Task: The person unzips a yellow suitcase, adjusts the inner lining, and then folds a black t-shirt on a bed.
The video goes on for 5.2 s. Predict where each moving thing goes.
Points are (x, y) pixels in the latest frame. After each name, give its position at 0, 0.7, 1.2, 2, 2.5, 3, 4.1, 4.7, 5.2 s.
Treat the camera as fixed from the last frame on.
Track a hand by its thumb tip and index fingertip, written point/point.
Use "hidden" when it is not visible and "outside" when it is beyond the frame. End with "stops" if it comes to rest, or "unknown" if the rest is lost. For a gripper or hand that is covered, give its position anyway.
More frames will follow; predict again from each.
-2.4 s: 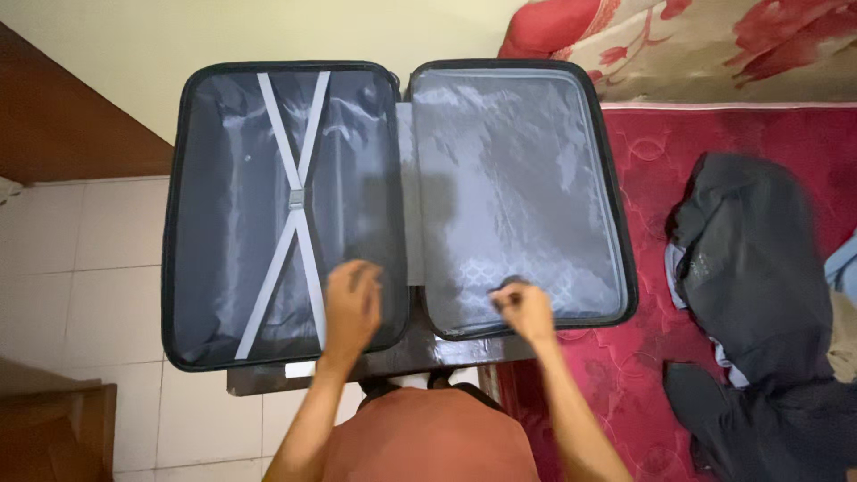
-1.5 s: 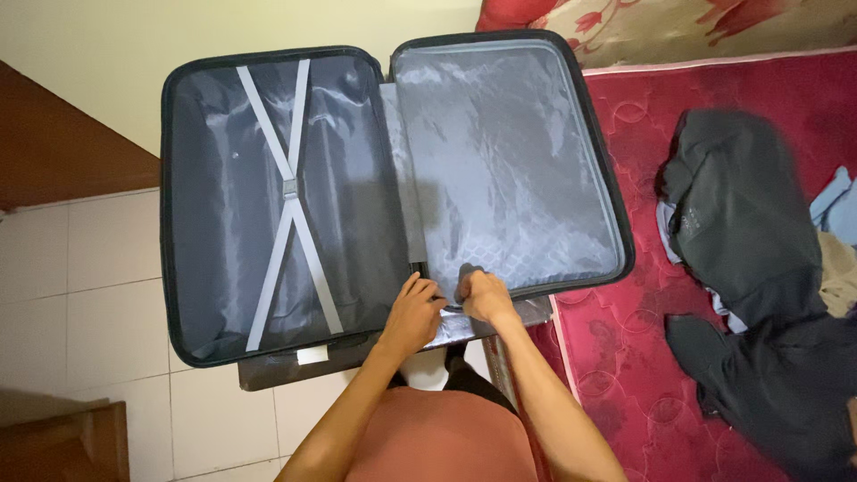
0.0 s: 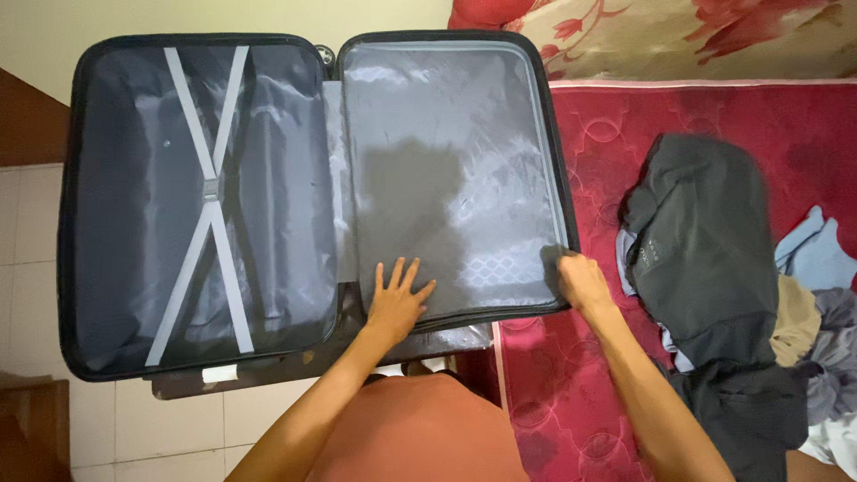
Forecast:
grey suitcase lining flap: (449, 181) (449, 181) (449, 181) (449, 181) (449, 181) (449, 181) (449, 204) (400, 156) (319, 173)
left hand: (422, 309)/(433, 282) (404, 235)/(400, 203) (362, 163)/(348, 130) (363, 145)/(352, 122) (369, 146)/(357, 126) (370, 150)/(356, 130) (372, 169)/(360, 138) (365, 173)/(375, 173) (262, 205)/(269, 207)
right hand: (569, 278)/(568, 273) (547, 197)/(544, 192) (530, 137)/(528, 136) (521, 71)/(519, 68) (466, 58)/(462, 53) (379, 62)/(374, 57) (500, 201)/(527, 198) (376, 189)/(386, 155) (263, 283)/(246, 228)

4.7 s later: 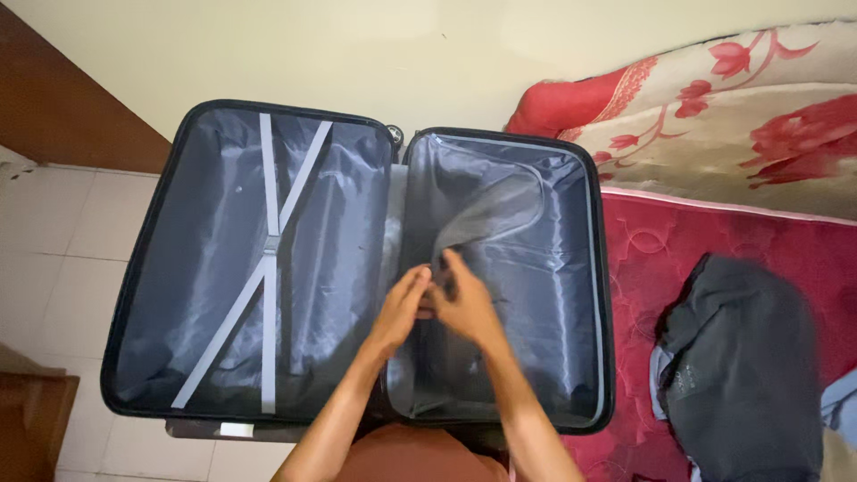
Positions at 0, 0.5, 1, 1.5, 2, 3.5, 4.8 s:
grey suitcase lining flap: (462, 254) (375, 254) (322, 263) (328, 251) (321, 246) (291, 284) (319, 381)
left hand: (427, 275)/(434, 268) (322, 280)/(327, 281) (264, 260)/(269, 261) (269, 294)/(274, 290) (245, 272)/(246, 264) (301, 366)/(313, 348) outside
right hand: (433, 286)/(448, 253) (312, 381)/(307, 320) (315, 374)/(341, 329) (352, 337)/(366, 336) (330, 332)/(362, 308) (256, 419)/(262, 418) outside

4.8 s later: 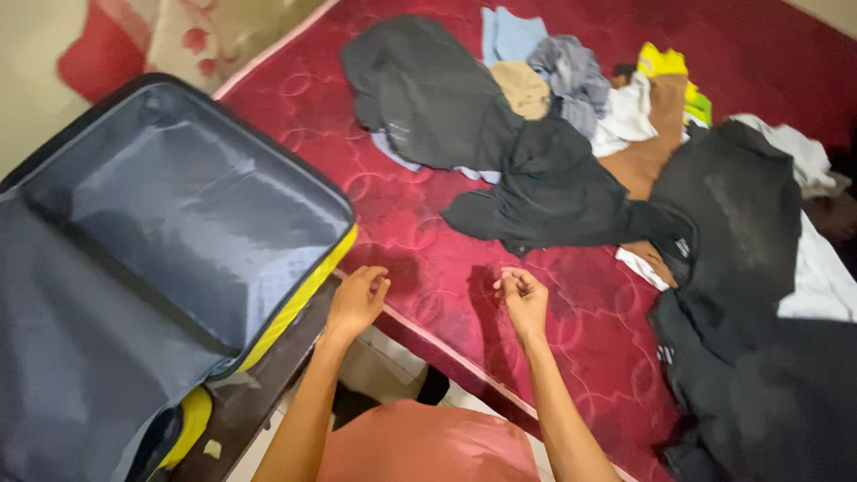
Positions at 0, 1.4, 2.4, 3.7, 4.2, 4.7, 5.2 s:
black t-shirt with white STAR print: (763, 395) (763, 395) (763, 395) (754, 335) (734, 295) (716, 225) (601, 125)
black garment with white tag: (549, 194) (511, 198) (505, 252) (523, 204) (532, 162) (507, 134) (457, 53)
dark grey t-shirt with faded lettering: (730, 221) (730, 221) (730, 221) (754, 228) (751, 199) (726, 179) (726, 179)
left hand: (385, 284)/(383, 274) (477, 263)/(481, 239) (487, 242)/(489, 237) (507, 169)/(511, 157) (518, 125)/(521, 114) (480, 103)/(476, 93) (441, 41)/(411, 3)
right hand: (507, 274)/(501, 271) (532, 301)/(539, 295) (588, 346)/(607, 356) (723, 252)/(710, 248) (688, 217)/(681, 213) (641, 176)/(641, 186) (621, 95)/(615, 93)

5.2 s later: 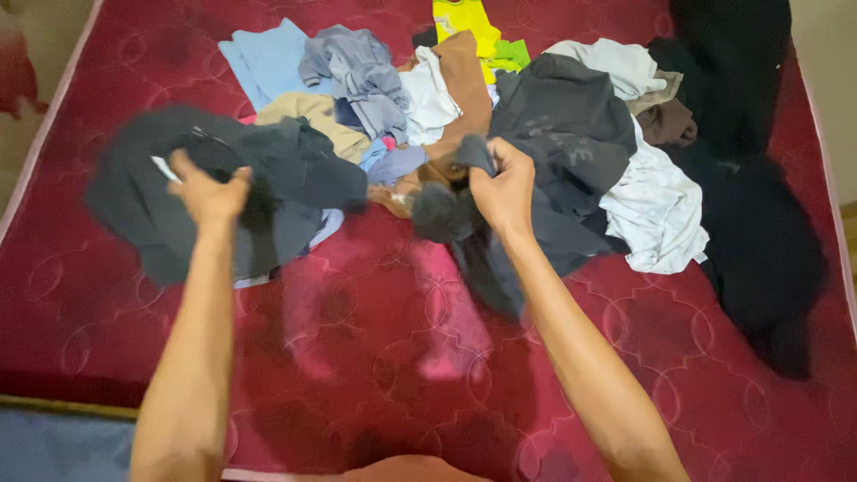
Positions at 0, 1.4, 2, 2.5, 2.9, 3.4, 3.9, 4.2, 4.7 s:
black t-shirt with white STAR print: (516, 234) (491, 362) (495, 375) (494, 403) (499, 409) (502, 412) (506, 408) (512, 409) (511, 417)
black garment with white tag: (268, 167) (380, 337) stops
left hand: (242, 168)/(175, 149) (554, 430)/(551, 416) (539, 413)/(540, 408) (476, 378)/(482, 382) (474, 391)/(466, 398) (461, 389)/(467, 386) (466, 382)/(462, 404) (485, 414)/(483, 408) (435, 383)/(437, 379)
right hand: (483, 159)/(476, 159) (558, 383)/(555, 400) (507, 369)/(484, 356) (559, 422)/(564, 403) (606, 429)/(584, 392) (590, 445)/(564, 405) (601, 444)/(583, 399) (603, 447)/(600, 410) (683, 461)/(675, 443)

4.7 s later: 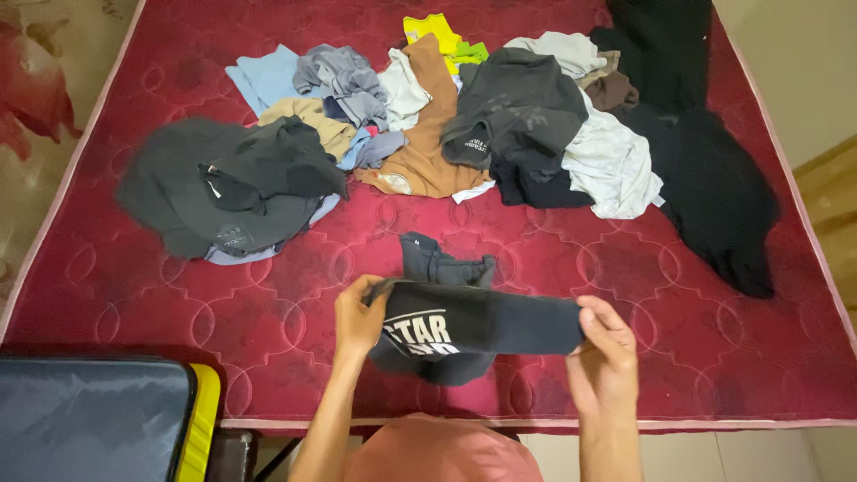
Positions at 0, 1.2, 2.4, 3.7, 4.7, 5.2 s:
black t-shirt with white STAR print: (458, 315) (449, 292) (463, 301) (481, 296) (474, 298) (470, 297)
left hand: (389, 287)/(391, 284) (441, 317)/(436, 297) (420, 286)/(431, 272) (458, 278)/(470, 267) (448, 307)/(440, 281) (441, 268)/(450, 261)
right hand: (589, 313)/(583, 300) (473, 315)/(474, 283) (476, 305)/(470, 293) (492, 287)/(500, 261) (502, 274)/(484, 258) (479, 274)/(478, 261)

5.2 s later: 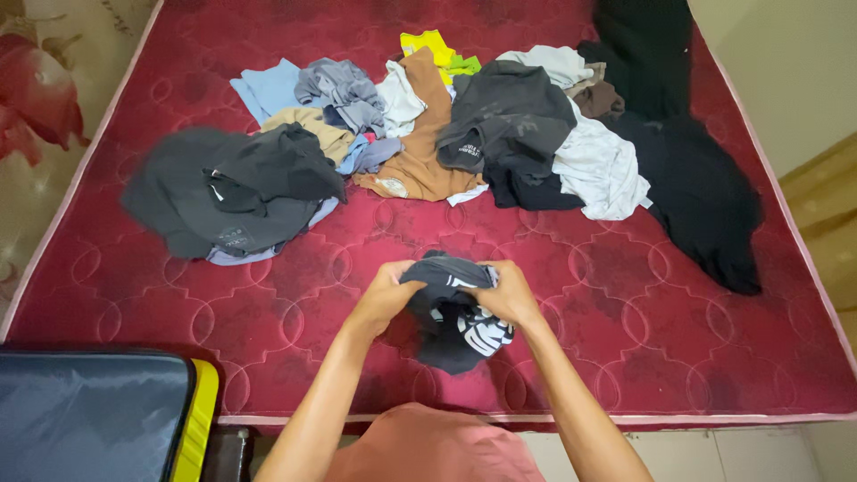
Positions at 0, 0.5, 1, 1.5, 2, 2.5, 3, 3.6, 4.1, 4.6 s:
black t-shirt with white STAR print: (455, 311) (455, 318) (459, 316) (444, 309) (446, 299) (445, 307) (435, 308) (449, 299) (450, 275) (420, 319)
left hand: (425, 283)/(435, 275) (431, 296)/(438, 285) (437, 296)/(447, 297) (420, 276)/(445, 283) (405, 277)/(415, 255) (446, 309)/(428, 275) (404, 274)/(415, 270) (462, 324)/(433, 262) (409, 300)/(398, 279) (405, 287)/(415, 275)
right hand: (463, 287)/(462, 275) (463, 297)/(463, 281) (471, 294)/(462, 272) (459, 296)/(453, 313) (521, 248)/(515, 256) (462, 281)/(471, 293) (458, 300)/(461, 288) (471, 256)/(463, 266) (520, 246)/(504, 242) (437, 319)/(471, 277)

